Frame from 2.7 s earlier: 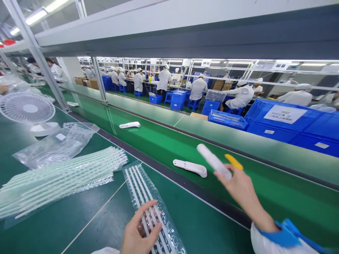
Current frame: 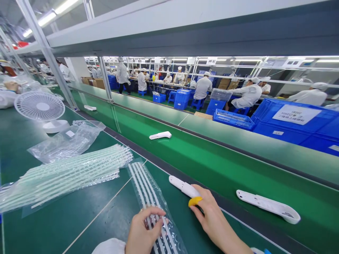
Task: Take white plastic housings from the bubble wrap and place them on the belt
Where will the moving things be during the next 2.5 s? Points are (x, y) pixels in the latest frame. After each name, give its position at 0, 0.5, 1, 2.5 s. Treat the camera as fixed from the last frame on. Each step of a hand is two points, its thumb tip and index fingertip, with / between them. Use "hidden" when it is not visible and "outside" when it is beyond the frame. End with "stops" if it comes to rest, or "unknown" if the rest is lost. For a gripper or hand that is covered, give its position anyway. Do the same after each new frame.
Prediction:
white plastic housing: (186, 188) (192, 222) (193, 234) (195, 235)
bubble wrap sheet with white strips: (153, 208) (161, 211) stops
left hand: (164, 217)/(165, 216) (177, 238)/(174, 211) (175, 241)/(176, 220) (176, 245)/(177, 222)
right hand: (193, 204)/(189, 208) (205, 246)/(198, 243) (215, 233)/(211, 238) (221, 239)/(208, 215)

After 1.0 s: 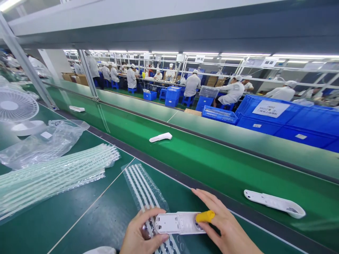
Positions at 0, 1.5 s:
right hand: (199, 219)/(197, 224) (205, 224)/(194, 204)

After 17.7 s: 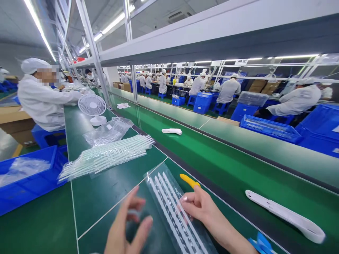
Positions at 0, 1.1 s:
bubble wrap sheet with white strips: (176, 213) (171, 238)
left hand: (146, 201)/(137, 184) (166, 221)/(169, 229)
right hand: (178, 201)/(184, 199) (174, 218)/(170, 226)

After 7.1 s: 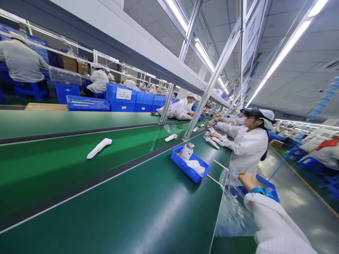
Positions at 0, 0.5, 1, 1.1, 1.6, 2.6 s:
white plastic housing: (100, 147) (110, 148) (5, 190) outside hidden hidden

